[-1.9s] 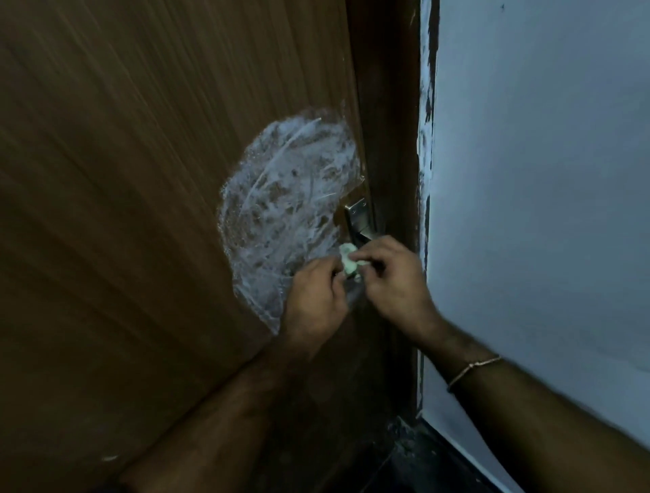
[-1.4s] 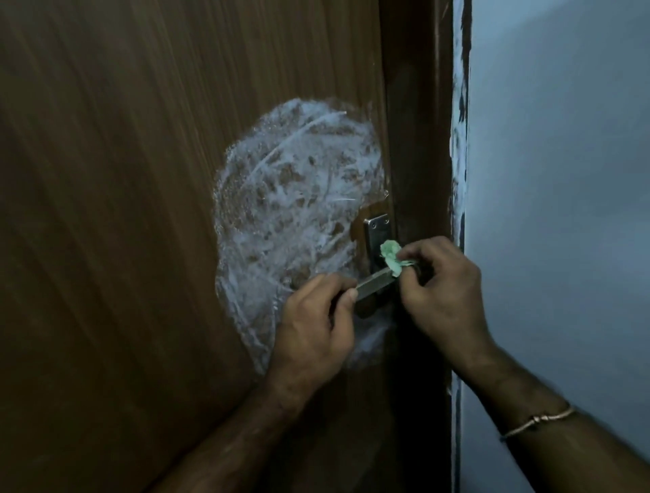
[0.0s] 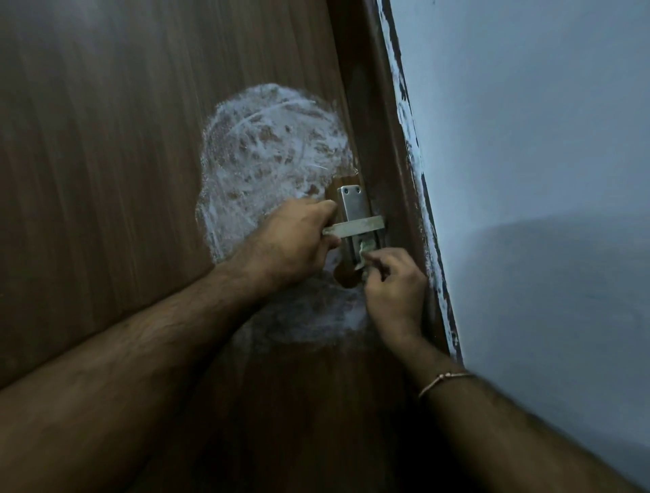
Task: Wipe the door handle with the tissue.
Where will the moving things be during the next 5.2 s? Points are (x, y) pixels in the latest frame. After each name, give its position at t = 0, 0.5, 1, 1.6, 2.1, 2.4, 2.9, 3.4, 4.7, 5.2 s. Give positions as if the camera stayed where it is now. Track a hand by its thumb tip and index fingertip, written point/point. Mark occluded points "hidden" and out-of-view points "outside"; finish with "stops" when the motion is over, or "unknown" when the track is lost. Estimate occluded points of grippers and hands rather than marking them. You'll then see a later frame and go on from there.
light green tissue: (364, 255) (339, 255) (402, 221) (345, 209) (341, 197) (336, 196) (338, 159) (344, 146) (333, 153) (342, 149)
left hand: (343, 234)/(333, 230) (342, 233)/(332, 230) (339, 234)/(332, 229) (335, 233)/(335, 225) (340, 237)/(338, 225) (342, 239)/(337, 225) (326, 164)/(335, 171) (344, 159)/(337, 144) (326, 146)/(315, 147) (316, 131)/(302, 135)
right hand: (375, 262)/(366, 249) (349, 280)/(342, 253) (400, 229)/(403, 213) (358, 209)/(348, 205) (355, 203)/(346, 202) (343, 213)/(338, 204) (348, 168)/(352, 158) (353, 142)/(347, 142) (345, 144)/(334, 174) (377, 142)/(367, 154)

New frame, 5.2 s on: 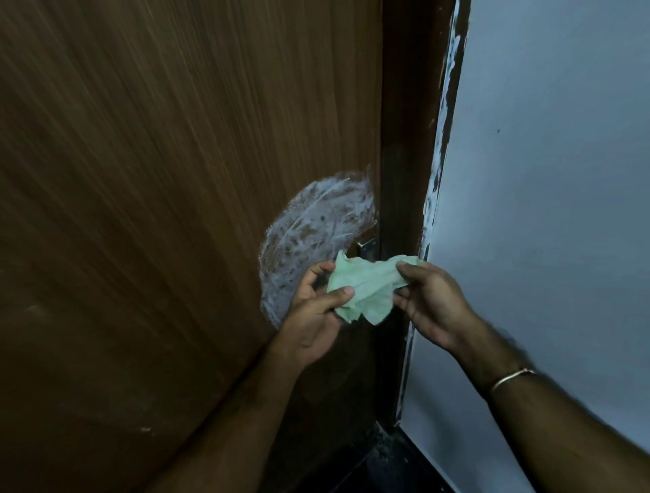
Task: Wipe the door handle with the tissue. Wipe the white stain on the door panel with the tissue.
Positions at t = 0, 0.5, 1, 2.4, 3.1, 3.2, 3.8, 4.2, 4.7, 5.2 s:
light green tissue: (370, 286) (386, 289) (372, 294) (376, 285) (367, 282) (376, 264) (363, 213) (357, 216) (366, 193) (366, 197)
left hand: (354, 291)/(340, 264) (356, 286)/(364, 281) (358, 290)/(366, 284) (353, 287)/(368, 282) (361, 273)/(353, 268) (360, 268)/(353, 260) (347, 262)/(351, 236) (348, 276)/(349, 252) (349, 271)/(354, 247) (336, 230)/(343, 197)
right hand: (397, 266)/(387, 262) (394, 258)/(376, 258) (376, 266)/(373, 262) (389, 276)/(385, 267) (368, 276)/(363, 272) (380, 258)/(381, 253) (370, 215)/(369, 204) (354, 228)/(354, 216) (369, 202)/(365, 189) (369, 206)/(365, 193)

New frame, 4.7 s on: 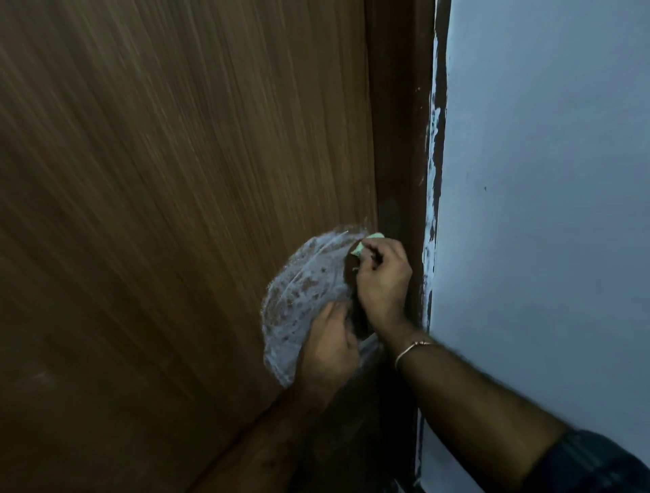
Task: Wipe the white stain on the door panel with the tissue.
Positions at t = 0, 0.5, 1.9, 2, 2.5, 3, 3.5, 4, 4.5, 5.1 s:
light green tissue: (365, 244) (365, 248) (341, 231) (319, 237) (318, 256) (307, 240) (284, 285) (298, 272) (309, 265) (358, 265)
left hand: (351, 322)/(355, 297) (335, 284)/(340, 252) (271, 287)/(283, 237) (272, 285)/(282, 238) (265, 293)/(279, 243) (264, 295)/(266, 252) (233, 307)/(251, 260) (230, 315)/(246, 268) stops
right hand: (368, 252)/(364, 240) (368, 256)/(364, 244) (344, 237)/(343, 225) (322, 245)/(318, 235) (320, 263)/(316, 252) (310, 249)/(305, 236) (290, 292)/(283, 282) (303, 279)/(299, 269) (312, 273)/(308, 263) (361, 270)/(360, 257)

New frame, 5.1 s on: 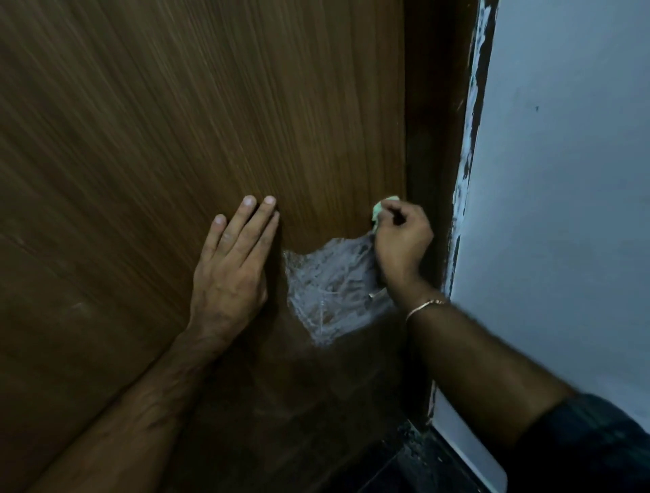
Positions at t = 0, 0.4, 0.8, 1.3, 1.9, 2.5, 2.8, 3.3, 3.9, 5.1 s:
light green tissue: (383, 207) (389, 207) (358, 227) (319, 249) (294, 272) (287, 270) (316, 257) (348, 240) (358, 254) (300, 299)
left hand: (252, 257)/(268, 207) (252, 257)/(269, 208) (256, 257)/(268, 212) (253, 265)/(265, 222) (253, 274)/(262, 232) (257, 284)/(262, 244) (260, 293)/(267, 247) (259, 289)/(268, 247) (266, 289)/(269, 250) (278, 313)/(274, 285)
right hand: (386, 212)/(386, 199) (393, 212)/(393, 199) (359, 235)/(356, 222) (323, 255)/(317, 244) (301, 280)/(293, 271) (294, 278)/(287, 268) (318, 267)/(315, 255) (346, 254)/(347, 238) (359, 258)/(355, 250) (308, 315)/(299, 306)

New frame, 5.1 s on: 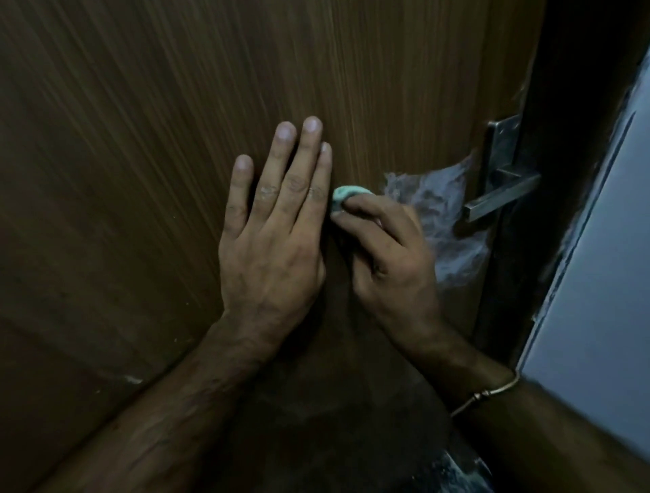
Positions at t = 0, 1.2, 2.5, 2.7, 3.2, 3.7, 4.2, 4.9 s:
light green tissue: (348, 197) (356, 202) (366, 238) (382, 297) (405, 258) (418, 288) (465, 268) (486, 245)
left hand: (313, 200)/(313, 138) (313, 233)/(323, 169) (337, 241)/(342, 182) (329, 245)/(342, 183) (332, 255)/(351, 191) (346, 263)/(357, 201) (347, 261)/(359, 203) (345, 266)/(362, 206)
right hand: (358, 230)/(346, 208) (365, 230)/(356, 204) (370, 255)/(365, 238) (386, 304)/(379, 295) (408, 265)/(405, 254) (421, 293)/(417, 280) (467, 272)/(470, 258) (488, 251)/(490, 237)

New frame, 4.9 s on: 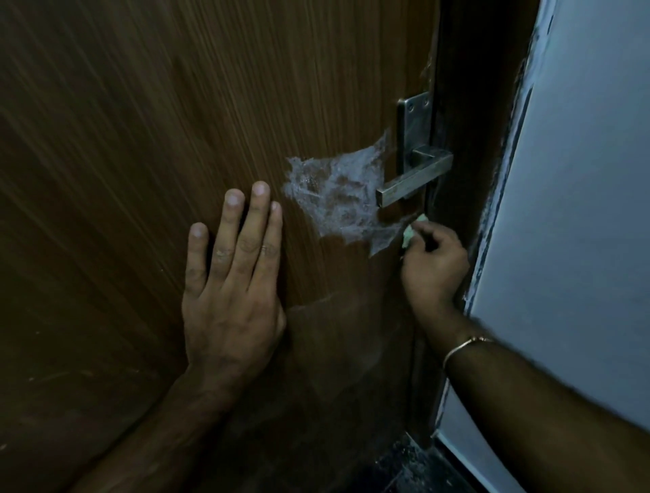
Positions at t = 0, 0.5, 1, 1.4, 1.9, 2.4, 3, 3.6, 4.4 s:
light green tissue: (414, 229) (395, 245) (351, 246) (303, 193) (300, 219) (321, 169) (355, 213) (368, 209) (347, 148)
left hand: (259, 264)/(266, 195) (257, 265)/(265, 196) (258, 269)/(266, 196) (260, 263)/(264, 197) (261, 266)/(263, 193) (264, 259)/(270, 189) (269, 263)/(272, 191) (273, 255)/(272, 193) (284, 256)/(271, 193)
right hand: (417, 235)/(418, 220) (400, 247)/(400, 231) (356, 245)/(358, 229) (308, 228)/(301, 200) (315, 250)/(300, 217) (316, 221)/(317, 176) (325, 270)/(346, 218) (338, 256)/(367, 206) (294, 228)/(334, 162)

